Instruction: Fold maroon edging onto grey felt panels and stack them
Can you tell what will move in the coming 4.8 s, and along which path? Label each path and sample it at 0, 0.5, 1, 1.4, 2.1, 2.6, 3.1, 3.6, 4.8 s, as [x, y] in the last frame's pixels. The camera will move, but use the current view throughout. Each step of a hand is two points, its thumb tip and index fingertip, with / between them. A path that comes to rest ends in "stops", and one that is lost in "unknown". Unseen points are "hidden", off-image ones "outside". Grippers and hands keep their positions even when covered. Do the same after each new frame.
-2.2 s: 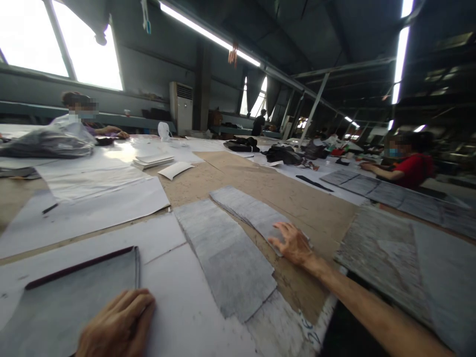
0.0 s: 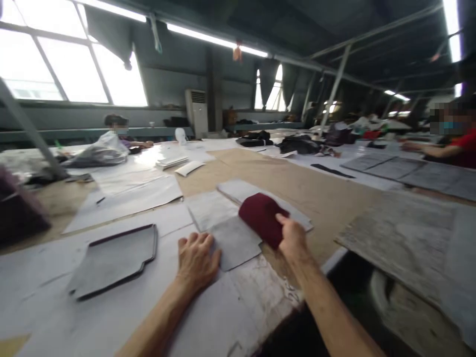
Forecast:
grey felt panel with maroon backing: hidden [239, 265] outside outside outside outside outside outside outside
left hand: [216, 249]/[214, 243] [176, 246]/[181, 252] [117, 339]/[130, 316] [115, 331]/[135, 293] [148, 304]/[164, 293] [158, 311]/[168, 295] [155, 311]/[167, 298] [121, 322]/[144, 302] [118, 336]/[129, 331]

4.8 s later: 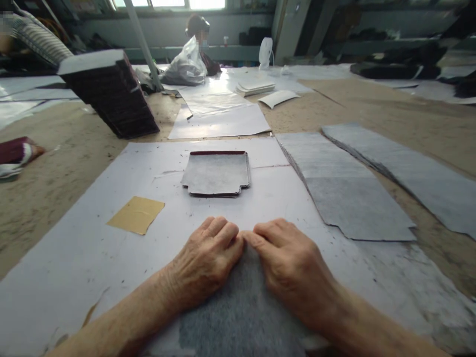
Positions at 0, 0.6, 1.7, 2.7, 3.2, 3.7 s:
grey felt panel with maroon backing: [238, 307] [225, 294] [214, 282] [210, 287] [219, 297] [242, 294]
left hand: [240, 248]/[242, 246] [193, 242]/[219, 232] [187, 279]/[205, 262] [187, 286]/[201, 262] [185, 280]/[203, 268] [186, 279]/[206, 267]
right hand: [264, 240]/[248, 236] [260, 248]/[235, 234] [230, 246]/[203, 230] [230, 243]/[200, 225] [234, 253]/[216, 233] [314, 240]/[291, 240]

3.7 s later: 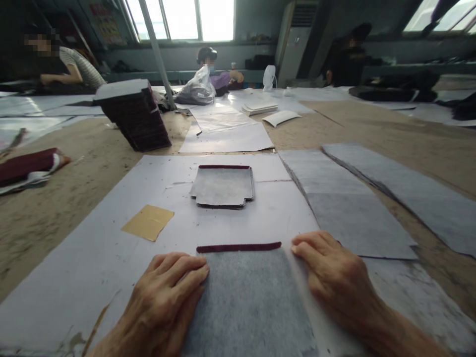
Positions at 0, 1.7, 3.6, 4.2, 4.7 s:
grey felt panel with maroon backing: [245, 302] [222, 187] [224, 187] [235, 184] [235, 184]
grey felt panel with maroon backing: [361, 226] [361, 226] [361, 226] [348, 213] [339, 216]
right hand: [314, 252]/[293, 252] [249, 162]/[257, 168] [271, 159]/[269, 161] [346, 231]/[348, 231] [353, 230]/[350, 231]

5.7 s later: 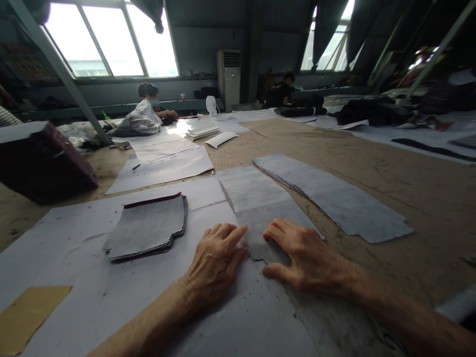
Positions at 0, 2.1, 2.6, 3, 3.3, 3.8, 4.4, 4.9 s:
grey felt panel with maroon backing: [275, 226] [306, 251] [271, 288] [230, 331] outside outside outside outside
left hand: [242, 247]/[249, 230] [271, 293]/[267, 254] [271, 295]/[271, 260] [254, 290]/[257, 253] [163, 276]/[179, 292] [142, 317]/[161, 298] [147, 311]/[161, 299] [137, 315]/[158, 314]
right hand: [269, 268]/[270, 246] [330, 268]/[323, 277] unknown

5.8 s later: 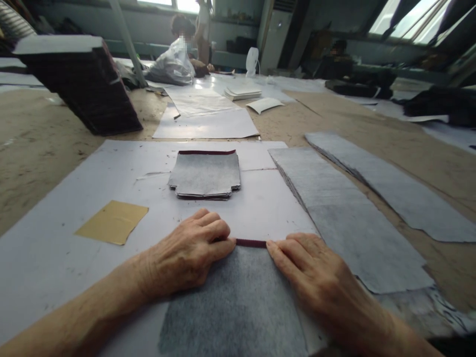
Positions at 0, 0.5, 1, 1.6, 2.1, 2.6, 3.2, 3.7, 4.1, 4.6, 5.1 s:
grey felt panel with maroon backing: [238, 302] [225, 304] [213, 298] [209, 295] [198, 290] [188, 296] [183, 296] [188, 305] [192, 313] [227, 334] [237, 328]
left hand: [220, 246]/[235, 251] [221, 247]/[229, 253] [210, 240]/[229, 245] [199, 245]/[207, 249] [183, 255]/[210, 246] [181, 296]/[203, 271] [179, 302]/[195, 285] [179, 302]/[199, 281] [179, 300]/[200, 279] [184, 289]/[203, 280] [192, 249]/[202, 242]
right hand: [284, 261]/[267, 248] [297, 259]/[275, 246] [253, 253]/[236, 246] [248, 255]/[224, 238] [229, 251]/[211, 246] [227, 249]/[195, 235] [228, 248]/[189, 237] [227, 243]/[201, 227] [232, 244]/[201, 232] [240, 235]/[226, 229] [254, 257]/[249, 249]

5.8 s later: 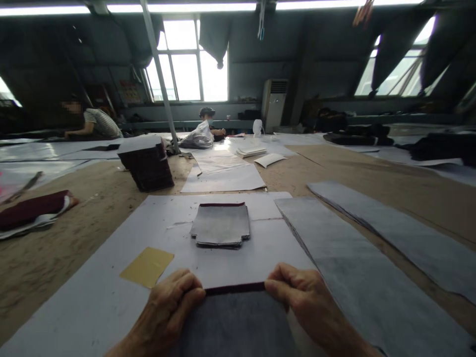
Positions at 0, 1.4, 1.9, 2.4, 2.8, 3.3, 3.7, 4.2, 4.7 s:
grey felt panel with maroon backing: [235, 322] [223, 224] stops
grey felt panel with maroon backing: [379, 293] [379, 293] [379, 293] [375, 304] [377, 287] [323, 310] [275, 331] [259, 349] [262, 348]
left hand: [201, 288]/[197, 301] [201, 204]/[201, 203] [229, 223]/[228, 207] [264, 266]/[270, 244] [344, 326]/[356, 298] [351, 305]/[345, 274] [267, 265]/[263, 274] [241, 288]/[254, 288] [237, 289]/[255, 297]
right hand: [267, 281]/[274, 295] [251, 207]/[255, 203] [394, 329]/[380, 310] [395, 322]/[404, 341] [402, 311]/[419, 330] unknown

